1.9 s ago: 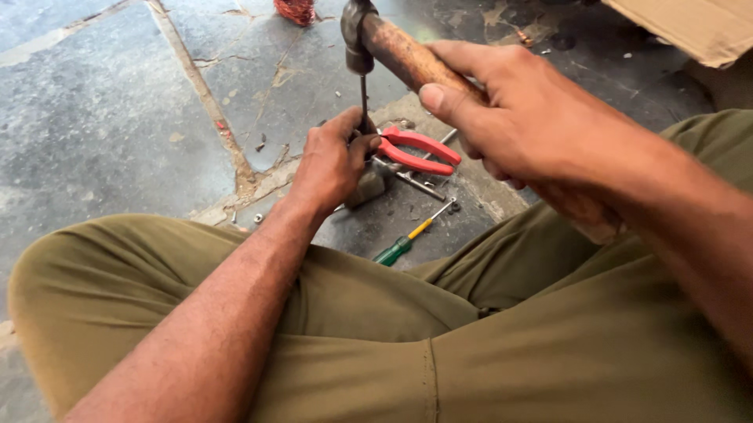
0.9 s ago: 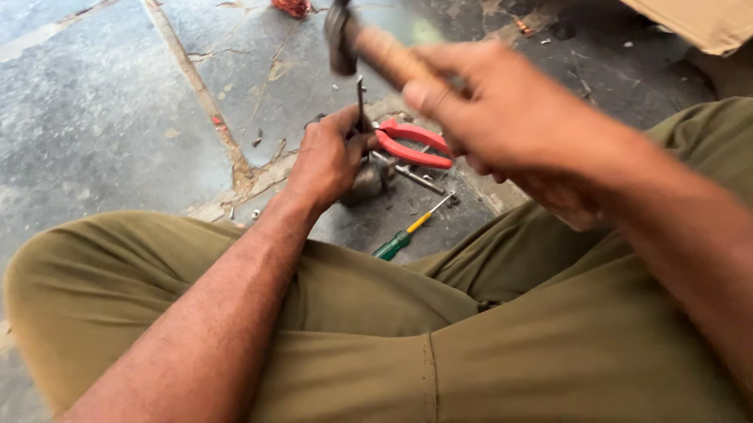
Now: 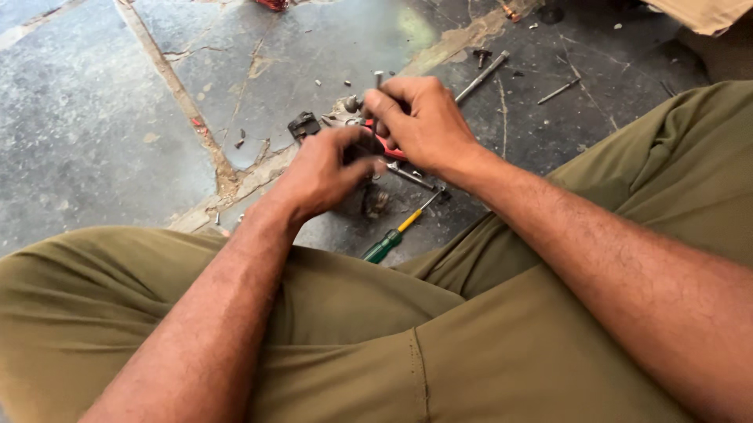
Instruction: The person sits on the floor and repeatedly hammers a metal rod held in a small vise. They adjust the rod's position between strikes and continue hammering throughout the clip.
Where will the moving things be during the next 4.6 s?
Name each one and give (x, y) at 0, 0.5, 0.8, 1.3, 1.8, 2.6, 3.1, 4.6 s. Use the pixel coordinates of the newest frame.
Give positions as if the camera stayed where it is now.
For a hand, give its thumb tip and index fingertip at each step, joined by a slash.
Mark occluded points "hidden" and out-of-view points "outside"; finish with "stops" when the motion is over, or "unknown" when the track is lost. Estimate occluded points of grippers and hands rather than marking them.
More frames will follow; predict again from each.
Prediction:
ball-peen hammer with wooden handle: (367, 110) (367, 110) (367, 110) (367, 110) (403, 133) (399, 101) (409, 82) (353, 106)
thin metal punch rod: (376, 118) (394, 121) (380, 127) (370, 127) (355, 124) (349, 121) (350, 126) (394, 106)
grey cylindrical motor rotor with shaft: (362, 197) (362, 186) (359, 179) stops
left hand: (377, 170)/(372, 147) (366, 215)/(359, 165) (366, 198)/(359, 158) (371, 164)/(368, 140) (363, 144)/(358, 141) (358, 147)/(358, 138) (358, 150)/(356, 143) (353, 209)/(352, 165)
right hand: (368, 96)/(376, 119) (400, 85)/(399, 108) (381, 100)/(380, 113) (371, 117)/(369, 116) (404, 156)/(412, 111) (395, 106)/(401, 61) (408, 95)/(407, 54) (411, 49)/(398, 87)

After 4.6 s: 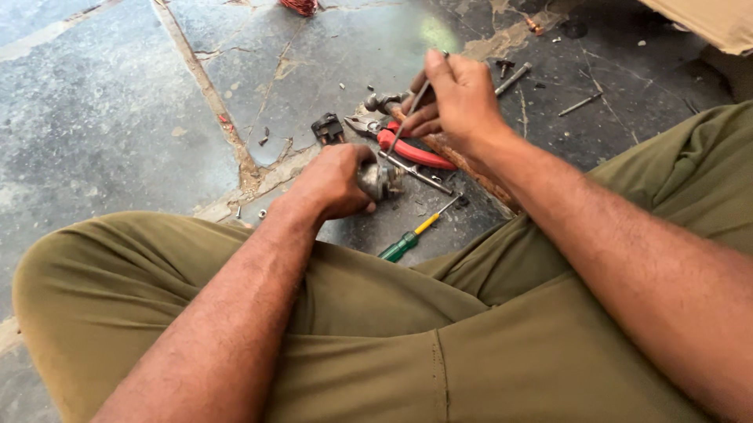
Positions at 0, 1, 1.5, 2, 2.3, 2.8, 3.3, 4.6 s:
ball-peen hammer with wooden handle: (441, 148) (441, 148) (441, 148) (424, 129) (424, 128) (555, 103) (474, 82) (645, 191)
thin metal punch rod: (415, 105) (391, 116) (391, 114) (384, 108) (383, 110) (382, 115) (375, 118) (366, 123)
left hand: (368, 206)/(369, 162) (372, 173)/(371, 143) (386, 139)/(382, 133) (384, 141)/(379, 131) (385, 143)/(376, 132) (378, 145)/(369, 141) (375, 148)/(367, 143) (373, 150)/(370, 140)
right hand: (436, 49)/(420, 86) (392, 78)/(389, 105) (393, 83)/(409, 107) (419, 158)/(438, 124) (426, 153)/(439, 128) (491, 3)/(495, 37) (467, 117)/(474, 47) outside/(550, 21)

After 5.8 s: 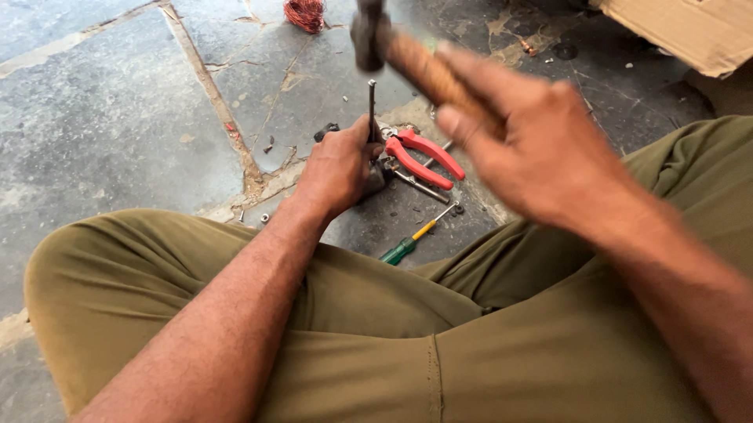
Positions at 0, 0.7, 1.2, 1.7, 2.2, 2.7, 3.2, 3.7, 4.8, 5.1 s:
ball-peen hammer with wooden handle: (453, 94) (465, 95) (466, 95) (464, 93) (456, 18) (466, 19) (464, 54) (452, 88) (460, 72) (455, 75)
thin metal punch rod: (372, 120) (352, 106) (361, 108) (369, 116) (373, 114) (372, 115) (367, 106) (373, 112) (369, 107) (371, 113)
left hand: (377, 154)/(370, 139) (370, 133)/(366, 129) (376, 138)/(367, 132) stops
right hand: (451, 110)/(459, 60) (461, 121)/(471, 55) (464, 124)/(474, 58) (465, 105)/(468, 26) (470, 68)/(469, 48) (470, 23)/(476, 32) (473, 74)/(475, 17) (448, 89)/(449, 32) (464, 85)/(466, 29) (444, 80)/(451, 23)

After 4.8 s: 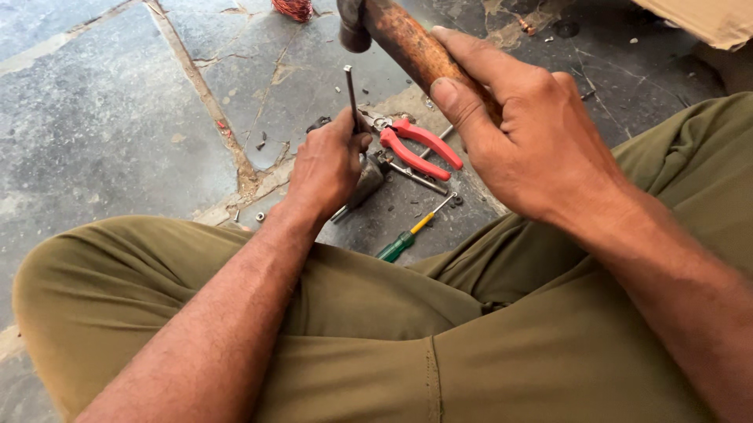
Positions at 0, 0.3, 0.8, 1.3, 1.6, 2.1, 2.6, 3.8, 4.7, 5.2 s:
ball-peen hammer with wooden handle: (438, 71) (431, 75) (435, 96) (435, 49) (431, 30) (433, 76) (459, 23) hidden (423, 67) (402, 104)
thin metal punch rod: (354, 108) (357, 114) (352, 108) (356, 110) (355, 109) (354, 110) (351, 111) (357, 114) (360, 118) (365, 131)
left hand: (363, 137)/(357, 131) (367, 140)/(359, 132) (366, 138)/(361, 131) (367, 139)/(358, 133) (366, 140)/(359, 132) (363, 140)/(360, 131) (363, 139)/(359, 131) (367, 145)/(361, 137) (372, 143)/(365, 137) (381, 169)/(367, 131)
right hand: (442, 85)/(442, 26) (419, 81)/(424, 21) (433, 107)/(430, 68) (436, 73)/(439, 11) (457, 53)/(461, 26) (445, 95)/(441, 49) (460, 47)/(454, 10) unknown

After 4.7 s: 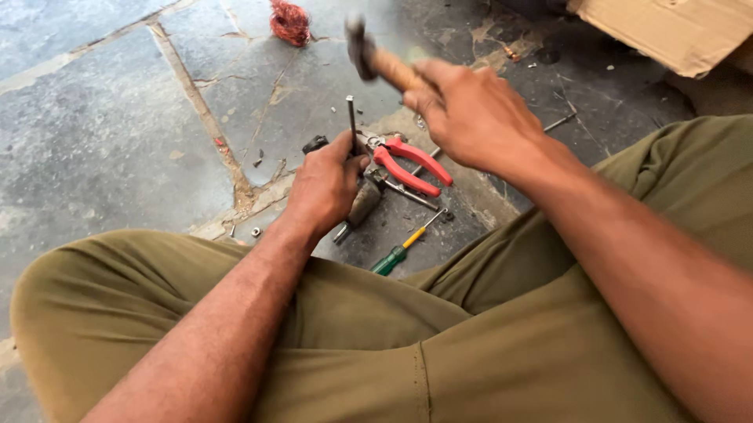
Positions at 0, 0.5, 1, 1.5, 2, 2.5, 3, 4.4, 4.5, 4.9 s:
ball-peen hammer with wooden handle: (412, 85) (393, 119) (393, 119) (393, 119) (393, 119) (393, 119) (418, 136) (439, 134) stops
thin metal punch rod: (353, 133) (358, 145) (379, 145) (406, 130) (407, 106) (349, 107) (367, 130) (372, 139) stops
grey cylindrical motor rotor with shaft: (364, 202) (364, 202) (374, 189) (374, 189) (373, 187) (368, 203) stops
left hand: (365, 157)/(358, 151) (374, 182)/(360, 146) (387, 204)/(364, 186) (384, 209)/(377, 171) (380, 197)/(373, 155) (375, 151)/(370, 142) (375, 155)/(371, 145) (373, 168)/(366, 155) stops
right hand: (413, 95)/(419, 70) (363, 132)/(368, 86) (371, 100)/(371, 117) (402, 103)/(394, 120) (401, 84)/(398, 112) (405, 105)/(412, 103) (421, 150)/(438, 139) (433, 169)/(449, 119) (431, 169)/(447, 129) (433, 174)/(447, 131)

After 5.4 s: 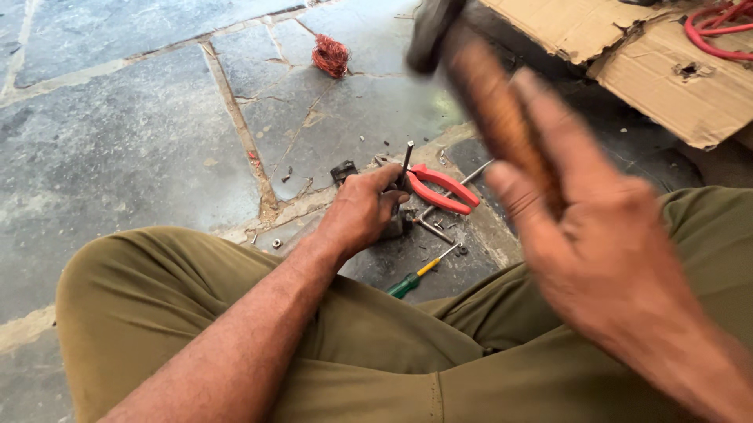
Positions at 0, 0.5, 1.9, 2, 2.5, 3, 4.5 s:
ball-peen hammer with wooden handle: (506, 129) (473, 162) (466, 162) (462, 163) (578, 79) (483, 167) (483, 158)
right hand: (495, 178)/(522, 96) (477, 194)/(489, 126) (474, 186)/(485, 113) (471, 201)/(476, 130) (535, 114)/(563, 30) (490, 202)/(497, 137) (485, 188)/(495, 114)

